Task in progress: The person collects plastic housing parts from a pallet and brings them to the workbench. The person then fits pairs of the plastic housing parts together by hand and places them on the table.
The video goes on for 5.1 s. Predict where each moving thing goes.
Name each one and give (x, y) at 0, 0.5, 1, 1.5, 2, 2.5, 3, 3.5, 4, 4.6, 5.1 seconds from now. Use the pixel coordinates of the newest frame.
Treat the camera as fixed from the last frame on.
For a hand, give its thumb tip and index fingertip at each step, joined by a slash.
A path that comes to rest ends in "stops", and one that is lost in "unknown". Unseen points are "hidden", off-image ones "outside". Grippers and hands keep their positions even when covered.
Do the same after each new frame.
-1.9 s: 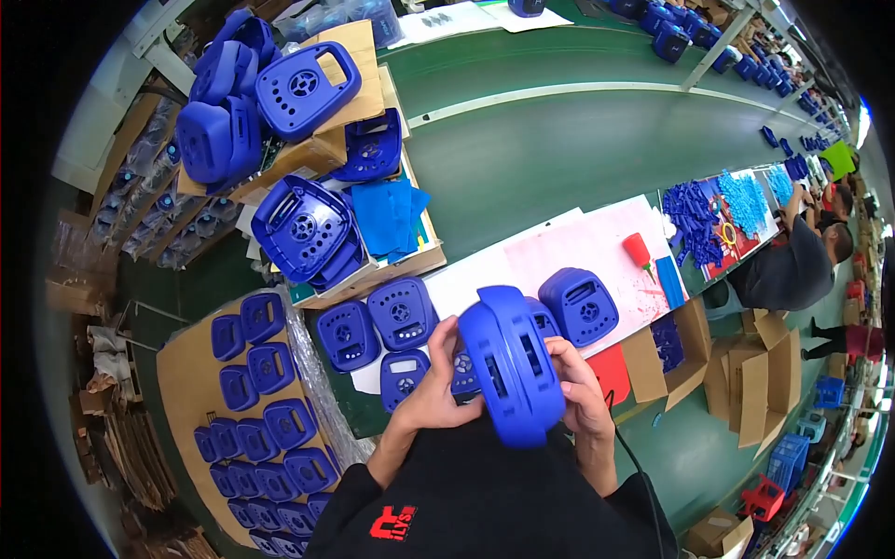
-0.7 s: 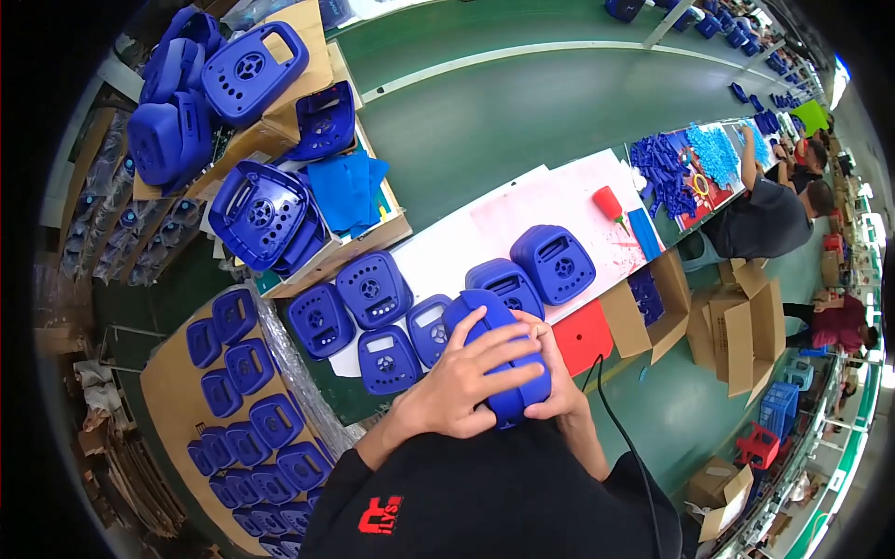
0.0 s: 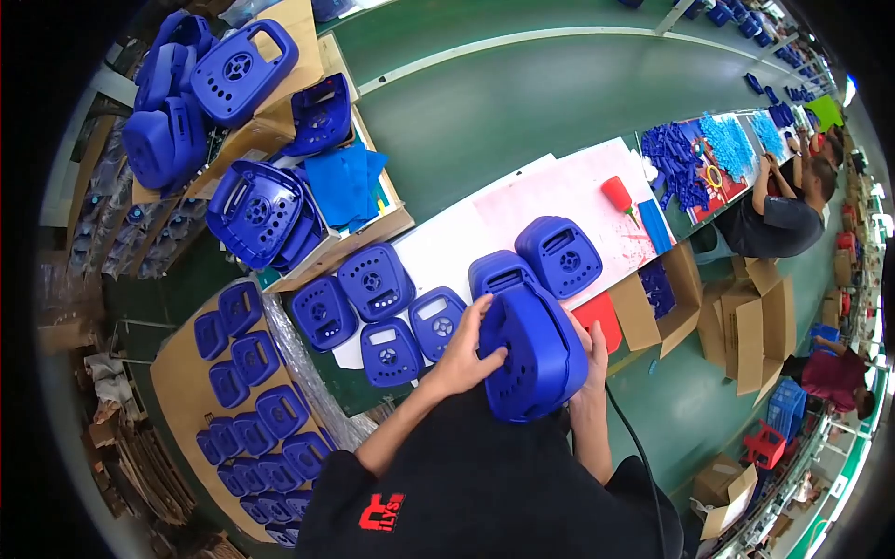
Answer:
blue plastic housing half: (517, 355) (520, 344) (497, 343) (433, 330) (411, 343) (394, 354) (410, 309) hidden hidden hidden hidden
blue plastic housing half: (559, 342) (563, 336) (553, 323) (474, 309) (451, 313) (418, 345) (454, 292) (430, 250) (422, 247) stops
blue plastic housing half: (390, 351) (390, 351) (390, 351) (390, 351) (390, 351) (390, 351) (390, 351) (390, 351) (386, 352) (396, 384) (380, 374)
blue plastic housing half: (439, 323) (439, 323) (439, 323) (439, 323) (439, 323) (439, 323) (439, 323) (439, 323) (430, 329) (435, 335) (422, 359)
left hand: (505, 351)/(488, 296) (512, 350)/(514, 278) (495, 341)/(494, 292) (456, 307)/(483, 289) (455, 319)/(481, 300) (447, 338)/(473, 319) (417, 320)/(464, 317) (362, 375)/(373, 367) (384, 337)/(391, 336) (418, 368)/(421, 373) (407, 399)/(399, 395)
right hand: (598, 320)/(556, 307) (564, 305)/(552, 293) (561, 349)/(575, 276) (507, 373)/(467, 348) (483, 380)/(431, 350) (460, 413)/(409, 398) (465, 273)/(450, 242) (425, 225)/(432, 229) (413, 300)/(414, 308) (420, 316)/(422, 324) (431, 393)/(435, 385)

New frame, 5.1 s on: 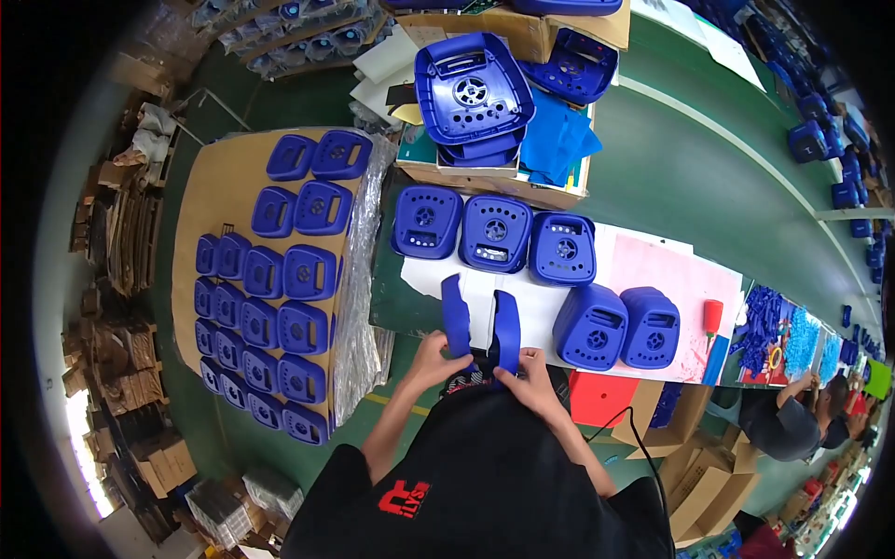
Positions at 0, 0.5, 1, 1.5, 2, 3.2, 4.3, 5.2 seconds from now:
blue plastic housing half: (456, 317) (550, 301) (603, 309) (665, 335) (670, 349) (551, 333) (398, 339) hidden
blue plastic housing half: (505, 333) (600, 315) (664, 336) (685, 355) (701, 369) (647, 364) (444, 338) (415, 213)
left hand: (470, 358)/(462, 349) (523, 369)/(535, 327) (559, 331)/(581, 286) (613, 351)/(628, 338) (614, 410)/(645, 377) (510, 368)/(527, 295) (403, 343)/(413, 303) (403, 231)/(398, 231)
right hand: (498, 369)/(503, 364) (540, 376)/(554, 344) (587, 400)/(635, 374) (666, 380)/(644, 338) (672, 415)/(660, 386) (647, 413)/(646, 346) (454, 379)/(423, 356) (510, 357)/(511, 330)

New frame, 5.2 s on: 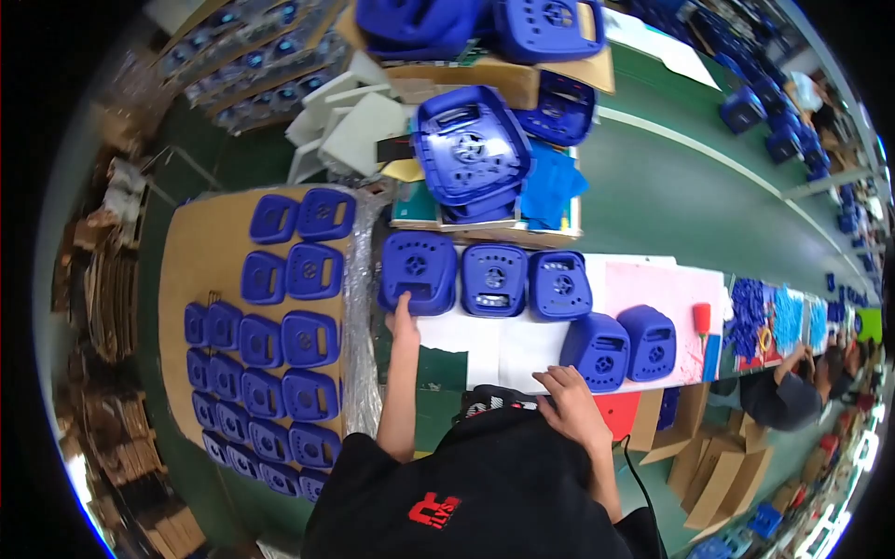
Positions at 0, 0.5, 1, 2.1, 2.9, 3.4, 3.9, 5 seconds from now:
blue plastic housing half: (598, 352) (598, 352) (584, 353) (577, 386) (558, 351) (558, 363) (537, 349) (559, 338)
blue plastic housing half: (649, 344) (649, 344) (650, 345) (681, 395) (654, 360) (629, 373) (619, 366) (624, 352)
left hand: (408, 290)/(399, 290) (403, 291)/(400, 305) (601, 344)/(611, 353) (634, 405)/(629, 409) (618, 425)/(618, 413) (601, 418)/(612, 421) (591, 383)/(602, 351) (623, 413)/(624, 327)
right hand: (542, 400)/(539, 376) (577, 391)/(579, 373) (668, 336)/(663, 334) (710, 407)/(701, 406) (689, 420)/(669, 391) (663, 441)/(642, 414) (676, 412)/(667, 377) (623, 417)/(657, 354)

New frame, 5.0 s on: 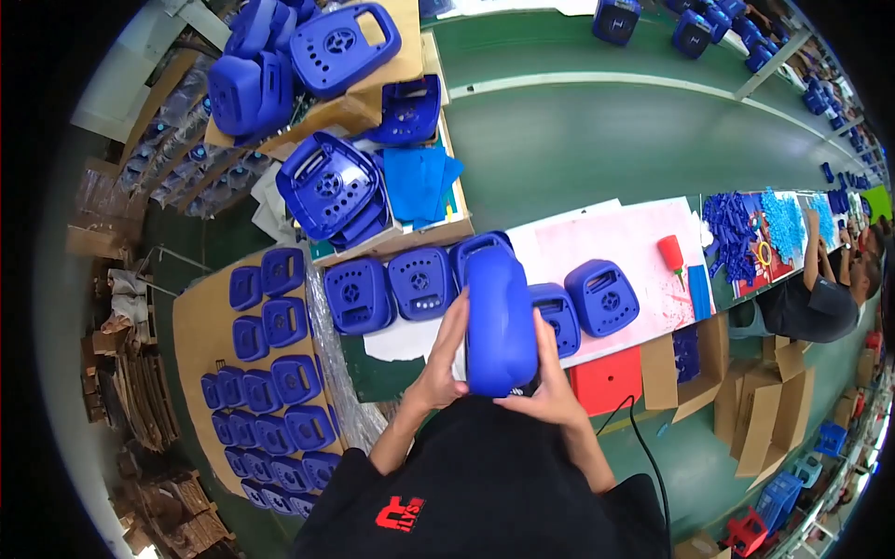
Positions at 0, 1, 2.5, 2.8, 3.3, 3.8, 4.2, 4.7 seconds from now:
blue plastic housing half: (482, 321) (459, 326) (381, 373) (385, 349) hidden hidden hidden hidden
blue plastic housing half: (517, 321) (496, 329) (419, 365) (431, 341) (419, 286) stops
left hand: (465, 390)/(465, 298) (472, 407)/(451, 296) (399, 293)/(425, 314) (387, 297)/(408, 304) (394, 322)/(416, 320) (401, 320)/(415, 317) (411, 328)/(435, 325) (507, 322)/(531, 325)
right hand: (494, 394)/(518, 316) (478, 397)/(523, 307) (431, 335)/(426, 287) (435, 318)/(434, 301) (424, 274)/(441, 264) (424, 272)/(454, 256) (557, 265)/(547, 259) (610, 277)/(604, 277)

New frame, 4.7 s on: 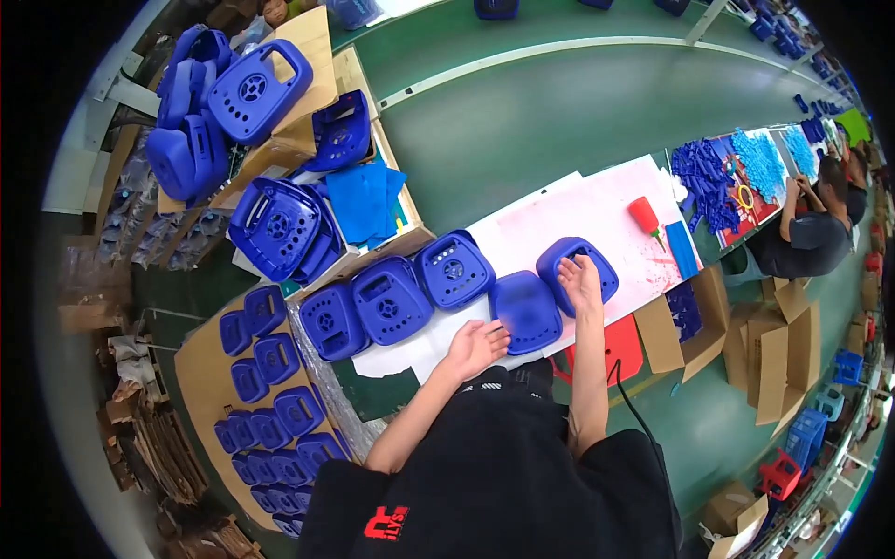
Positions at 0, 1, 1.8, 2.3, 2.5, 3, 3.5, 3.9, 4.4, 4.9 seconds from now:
blue plastic housing half: (524, 312) (554, 303) (521, 293) (550, 329) (527, 336) (524, 304) (537, 319) (471, 353) (437, 401) (490, 416)
blue plastic housing half: (579, 275) (630, 328) (563, 289) (579, 328) (554, 332) (558, 304) (577, 317) (559, 322) (476, 381) (438, 388)
left hand: (478, 323)/(503, 321) (571, 358)/(573, 346) (510, 283)/(536, 274) (545, 325)/(523, 266) (527, 305)/(534, 271) (514, 309)/(519, 286) (550, 365)/(521, 290) (430, 347)/(478, 308) (422, 367)/(458, 348) (392, 393)/(415, 366)
right hand: (578, 256)/(572, 257) (644, 337)/(643, 326) (593, 358)/(595, 334) (598, 307)/(590, 281) (580, 330)/(575, 297) (583, 351)/(577, 304) (585, 356)/(568, 316) (596, 382)/(573, 343) (526, 397)/(483, 396) (453, 304)/(439, 299)

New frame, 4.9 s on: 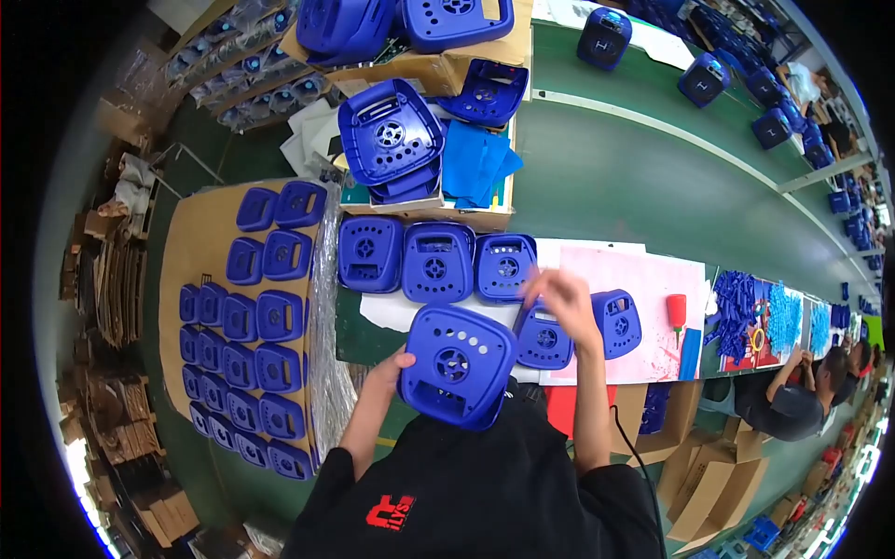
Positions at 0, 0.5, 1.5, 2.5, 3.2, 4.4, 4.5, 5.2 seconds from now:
blue plastic housing half: (492, 412) (461, 406) (488, 380) hidden hidden hidden hidden hidden
blue plastic housing half: (456, 365) (418, 376) (444, 353) (519, 263) stops
blue plastic housing half: (545, 338) (545, 338) (545, 338) (545, 338) (545, 338) (602, 351) (609, 341) (596, 322)
blue plastic housing half: (617, 323) (617, 323) (617, 323) (617, 323) (606, 323) (630, 372) (630, 363) (591, 335)
left hand: (423, 348)/(446, 334) (375, 373)/(395, 367) (400, 349)/(425, 343) (494, 314)/(493, 295) (492, 314)/(497, 316) (577, 383)/(582, 372) (588, 368)/(594, 356) (585, 303)/(585, 302)
right hand: (536, 297)/(526, 287) (522, 282)/(538, 278) (528, 275)/(529, 283) (530, 266)/(539, 257) (625, 302)/(618, 304) (640, 397)/(642, 391) (636, 399)/(641, 390) (615, 334)/(600, 322)

